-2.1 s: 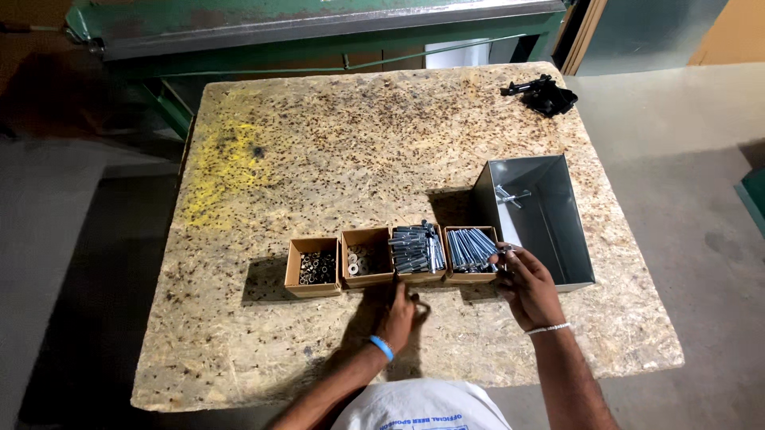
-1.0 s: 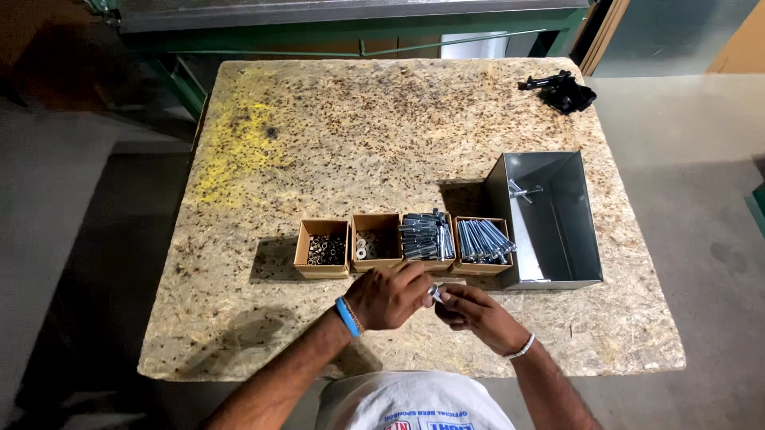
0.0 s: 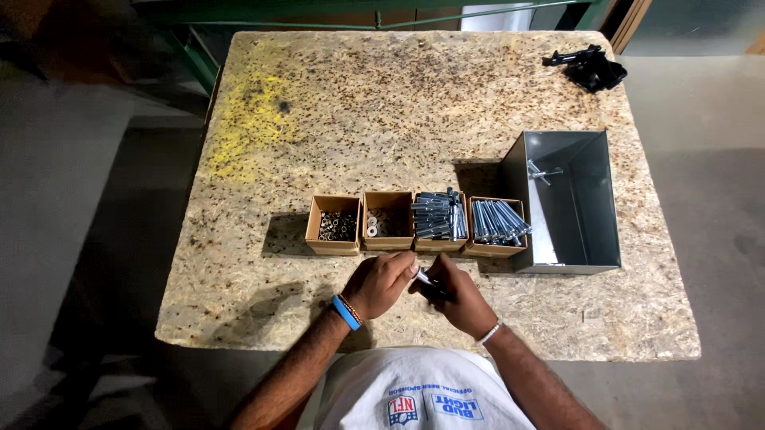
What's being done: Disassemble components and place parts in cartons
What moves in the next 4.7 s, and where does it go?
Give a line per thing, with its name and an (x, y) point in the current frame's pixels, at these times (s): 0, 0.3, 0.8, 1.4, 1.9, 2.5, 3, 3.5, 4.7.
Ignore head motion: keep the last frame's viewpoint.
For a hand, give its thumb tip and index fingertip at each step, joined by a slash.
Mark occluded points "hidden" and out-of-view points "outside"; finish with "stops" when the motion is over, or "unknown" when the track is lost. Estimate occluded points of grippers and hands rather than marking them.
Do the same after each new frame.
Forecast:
steel anchor bolt: (428, 281) (421, 276) (419, 268) (416, 266) (431, 279) (475, 276) (504, 279) (498, 271) (466, 309)
metal anchor sleeve: hidden hidden hidden hidden hidden hidden (507, 262) (496, 247) (427, 249)
flat steel washer: hidden hidden hidden hidden (424, 266) (446, 329) hidden hidden hidden
left hand: (413, 264)/(407, 278) (413, 264)/(402, 278) (412, 255)/(402, 272) (410, 252)/(401, 274) (338, 227)/(334, 220) (437, 339)/(423, 336) (441, 333)/(438, 332) (432, 274)/(430, 280) (432, 252)/(433, 246)
right hand: (417, 293)/(422, 278) (412, 290)/(419, 283) (409, 273)/(407, 268) (412, 284)/(416, 273) (415, 270)/(415, 274) (473, 255)/(468, 258) (512, 257)/(498, 248) (501, 253)/(489, 242) (459, 293)/(449, 286)

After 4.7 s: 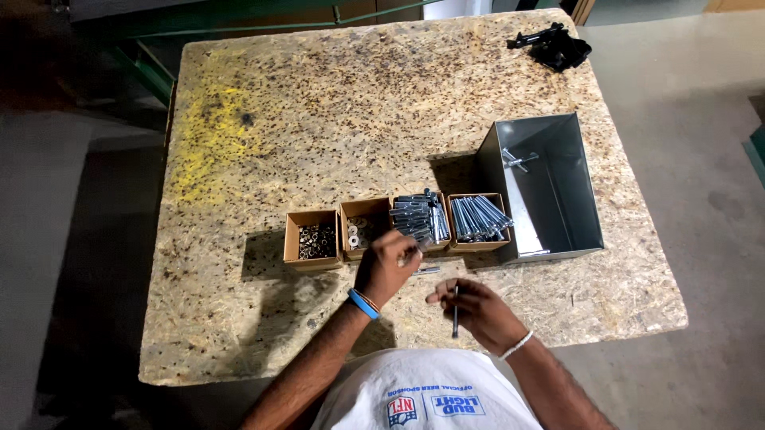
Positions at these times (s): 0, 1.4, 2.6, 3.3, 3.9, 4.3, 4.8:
steel anchor bolt: (455, 312) (490, 210) hidden hidden hidden hidden hidden
steel anchor bolt: (521, 161) (521, 161) (520, 161) (530, 182) (414, 301) (405, 297) (402, 288)
metal anchor sleeve: (410, 254) (427, 282) (427, 282) (427, 282) hidden hidden hidden
left hand: (416, 255)/(416, 249) (401, 289)/(397, 293) (384, 300)/(383, 302) (396, 282)/(393, 276) (403, 297)/(399, 296) (393, 288)/(391, 296) (386, 276)/(386, 286)
right hand: (447, 296)/(436, 289) (493, 211)/(491, 200) (530, 169)/(525, 163) (529, 186)/(528, 179) (417, 304)/(418, 312) (406, 308)/(408, 293) (409, 284)/(397, 279)

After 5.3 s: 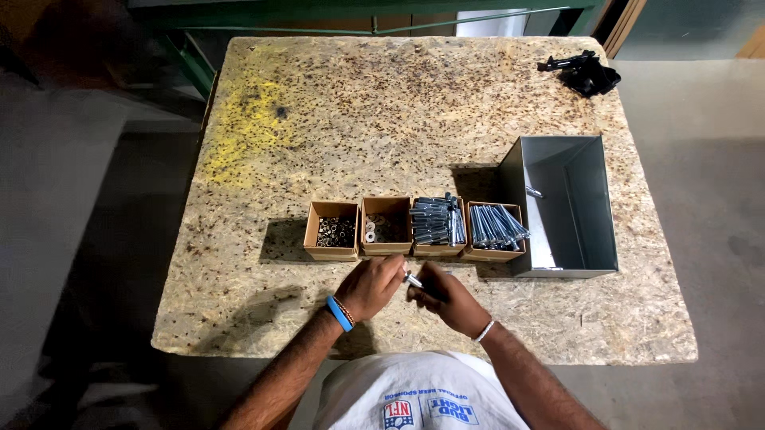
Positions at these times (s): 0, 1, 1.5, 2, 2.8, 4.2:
steel anchor bolt: (415, 282) (421, 270) (413, 268) (423, 270) (478, 263) (505, 222)
metal anchor sleeve: hidden hidden hidden (419, 266) (456, 257) (436, 283)
left hand: (400, 269)/(397, 280) (357, 224)/(346, 232) (412, 278)/(408, 261) (394, 234)/(390, 217) (452, 267)/(449, 254) (429, 295)/(420, 300)
right hand: (415, 293)/(413, 283) (421, 273)/(415, 280) (412, 280)/(410, 286) (421, 271)/(414, 274) (459, 267)/(459, 262) (501, 228)/(498, 217)

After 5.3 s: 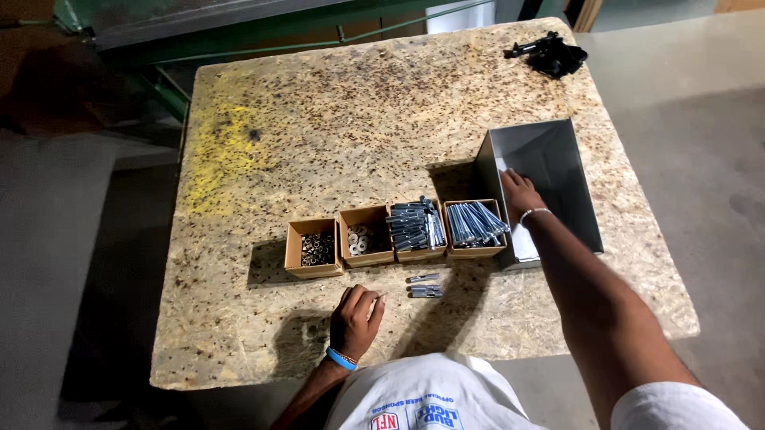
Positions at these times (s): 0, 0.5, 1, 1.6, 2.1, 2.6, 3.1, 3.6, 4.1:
steel anchor bolt: hidden (528, 170) (427, 265) (410, 283) (397, 283) (403, 286) (395, 283) (403, 284) (395, 281)
left hand: (382, 298)/(377, 298) (369, 302)/(366, 305) (406, 269)/(411, 253) (403, 284)/(403, 281) (392, 278)/(395, 277) (399, 277)/(392, 285) (394, 269)/(381, 288) (335, 243)/(328, 238) (399, 288)/(401, 270)
right hand: (506, 195)/(498, 170) (530, 177)/(530, 167) (440, 265)/(426, 267) (405, 295)/(407, 274) (397, 290)/(402, 303) (400, 295)/(405, 287) (400, 295)/(395, 285) (409, 280)/(400, 291) (401, 288)/(397, 297)

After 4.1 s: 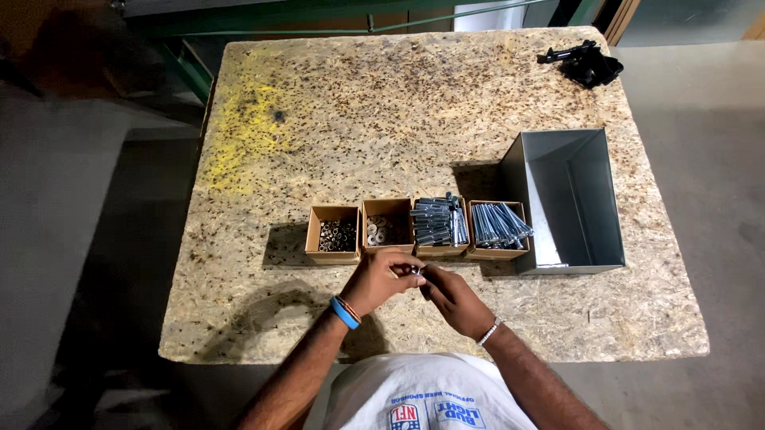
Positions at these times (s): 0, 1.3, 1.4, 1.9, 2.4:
steel anchor bolt: (422, 274) (510, 260) (507, 261) (521, 257) (518, 225)
left hand: (420, 281)/(424, 264) (435, 290)/(431, 299) (435, 285)/(432, 291) (433, 285)/(441, 276) (445, 293)/(442, 274)
right hand: (421, 282)/(417, 290) (510, 273)/(511, 255) (505, 274)/(511, 254) (514, 264)/(518, 252) (513, 232)/(516, 223)

